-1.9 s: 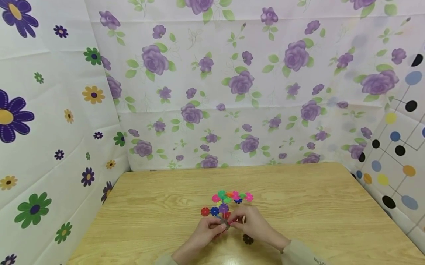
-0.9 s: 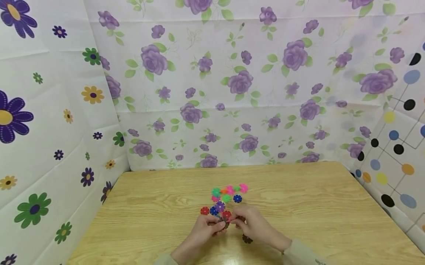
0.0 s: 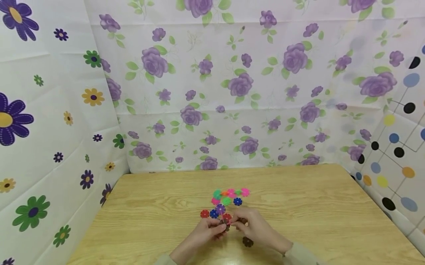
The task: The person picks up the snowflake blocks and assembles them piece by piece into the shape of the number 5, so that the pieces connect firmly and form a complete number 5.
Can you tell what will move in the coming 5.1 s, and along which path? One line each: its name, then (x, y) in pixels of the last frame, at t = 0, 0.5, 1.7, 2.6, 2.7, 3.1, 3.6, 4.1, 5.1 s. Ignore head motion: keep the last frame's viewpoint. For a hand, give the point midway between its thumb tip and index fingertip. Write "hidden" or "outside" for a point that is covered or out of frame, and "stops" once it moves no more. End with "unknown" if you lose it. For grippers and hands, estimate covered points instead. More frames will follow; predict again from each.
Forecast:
brown snowflake block: (248, 241) (248, 241) (248, 241) (247, 238) (245, 237) (243, 228) (241, 224) (241, 226) (238, 219)
left hand: (225, 224) (227, 220) (224, 218) (224, 219) (224, 217) (223, 216) (224, 219) (228, 221) (228, 214)
right hand: (228, 222) (228, 224) (242, 239) (242, 236) (240, 234) (238, 225) (236, 220) (234, 221) (232, 214)

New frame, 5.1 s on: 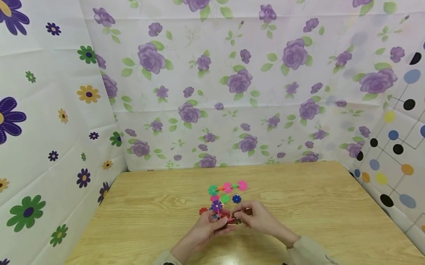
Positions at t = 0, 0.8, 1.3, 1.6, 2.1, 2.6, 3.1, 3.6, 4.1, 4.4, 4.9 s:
multicolored snowflake block chain: (218, 202) (217, 205) (219, 206) (222, 210) (230, 233) (235, 233) (238, 219) (225, 205) (218, 213) (221, 218) (223, 216)
pink snowflake block: (230, 220) (229, 217) (234, 215) (238, 216) (246, 226) (246, 221) (239, 206) (223, 190) (223, 199) (224, 206) (224, 203)
brown snowflake block: (236, 218) (236, 214) (240, 210) (243, 209) (247, 215) (243, 210) (231, 200) (215, 185) (217, 190) (220, 196) (218, 195)
left hand: (227, 212) (224, 210) (213, 208) (205, 199) (235, 212) (242, 211) (228, 199) (212, 187) (216, 189) (221, 194) (221, 192)
right hand: (231, 212) (234, 210) (237, 206) (240, 204) (241, 209) (238, 205) (236, 191) (241, 190) (239, 196) (236, 195) (233, 199)

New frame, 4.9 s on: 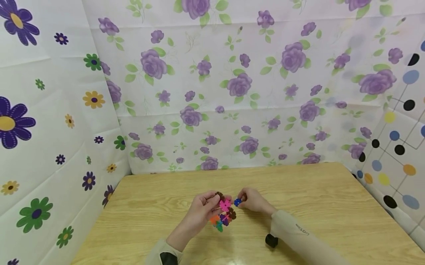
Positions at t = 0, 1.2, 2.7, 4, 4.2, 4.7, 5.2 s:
multicolored snowflake block chain: (224, 217) (224, 221) (226, 231) (227, 228) (228, 226) (231, 222) (233, 220)
pink snowflake block: (225, 205) (229, 208) (233, 216) (235, 213) (235, 211) (234, 209) (236, 206)
brown snowflake block: (219, 197) (225, 198) (232, 207) (235, 204) (235, 203) (232, 200) (233, 198)
dark blue snowflake block: (238, 202) (239, 192) (232, 199) (234, 197) (234, 194) (230, 191) (229, 190)
left hand: (222, 193) (221, 196) (227, 204) (231, 200) (233, 196) (230, 190) (228, 188)
right hand: (235, 200) (236, 188) (232, 193) (234, 191) (233, 187) (229, 183) (227, 181)

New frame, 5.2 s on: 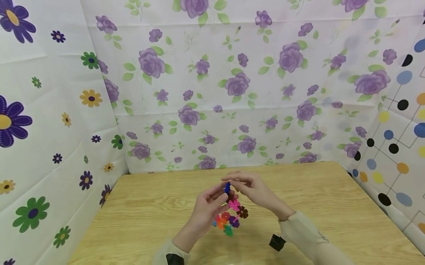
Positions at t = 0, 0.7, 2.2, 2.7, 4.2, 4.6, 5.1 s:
multicolored snowflake block chain: (232, 218) (227, 213) (231, 207) (222, 204) (218, 222) (219, 226) (222, 229)
pink snowflake block: (234, 205) (229, 200) (225, 195) (216, 195) (219, 209) (223, 214) (226, 219)
brown snowflake block: (231, 197) (223, 194) (218, 192) (209, 190) (215, 201) (219, 206) (223, 211)
dark blue snowflake block: (228, 188) (219, 187) (212, 185) (204, 183) (213, 193) (219, 197) (222, 202)
red snowflake block: (226, 216) hidden hidden hidden (232, 198) (230, 187) (225, 192)
left hand: (226, 186) (219, 187) (213, 184) (205, 182) (212, 192) (217, 197) (221, 199)
right hand: (225, 180) (227, 188) (221, 194) (226, 186) (228, 192) (226, 180) (220, 188)

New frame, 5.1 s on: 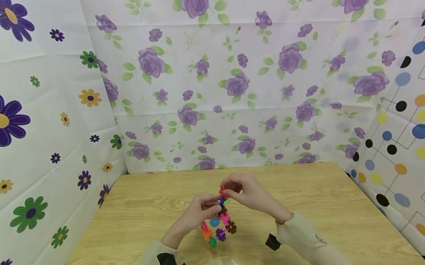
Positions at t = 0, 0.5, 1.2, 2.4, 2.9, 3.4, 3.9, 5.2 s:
multicolored snowflake block chain: (221, 229) (221, 232) (226, 238) (218, 222) (217, 218) (219, 221) (219, 223) (228, 226)
pink snowflake block: (226, 219) (225, 220) (228, 224) (215, 203) (215, 201) (218, 206) (217, 208) (229, 211)
brown snowflake block: (222, 211) (222, 211) (222, 217) (207, 202) (206, 200) (209, 202) (209, 204) (221, 206)
dark blue snowflake block: (222, 202) (222, 203) (223, 206) (205, 195) (203, 193) (206, 196) (207, 198) (219, 199)
red snowflake block: (224, 192) (225, 194) (221, 196) (202, 186) (200, 184) (203, 186) (203, 189) (217, 189)
light blue snowflake block: (214, 222) (214, 222) (214, 222) (214, 222) (214, 222) (214, 222) (218, 220) (232, 183)
left hand: (220, 199) (221, 201) (221, 199) (203, 187) (202, 186) (205, 187) (205, 190) (219, 188)
right hand: (219, 189) (221, 190) (218, 192) (219, 200) (213, 217) (212, 220) (216, 215) (230, 180)

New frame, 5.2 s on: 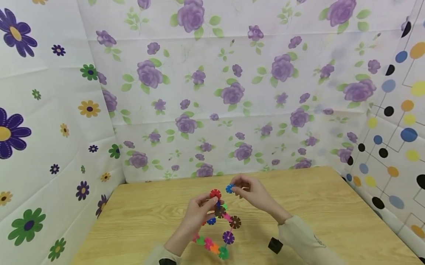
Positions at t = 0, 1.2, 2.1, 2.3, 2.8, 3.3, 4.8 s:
multicolored snowflake block chain: (227, 232) (228, 237) (232, 239) (232, 239) (232, 239) (234, 240) (231, 234)
pink snowflake block: (228, 217) (231, 223) (232, 227) (233, 227) (232, 227) (234, 228) (230, 222)
brown snowflake block: (220, 212) (223, 217) (226, 220) (225, 220) (225, 221) (226, 222) (222, 216)
dark blue snowflake block: (218, 205) (222, 208) (223, 212) (223, 212) (223, 213) (224, 214) (218, 208)
red snowflake block: (215, 195) (220, 200) (222, 202) (222, 203) (222, 204) (224, 205) (216, 199)
light blue snowflake block: (230, 188) (226, 191) (226, 197) (226, 197) (225, 199) (227, 200) (220, 191)
left hand: (217, 194) (222, 200) (223, 200) (223, 200) (222, 201) (224, 201) (217, 197)
right hand: (228, 186) (225, 188) (226, 193) (226, 194) (225, 195) (226, 195) (226, 189)

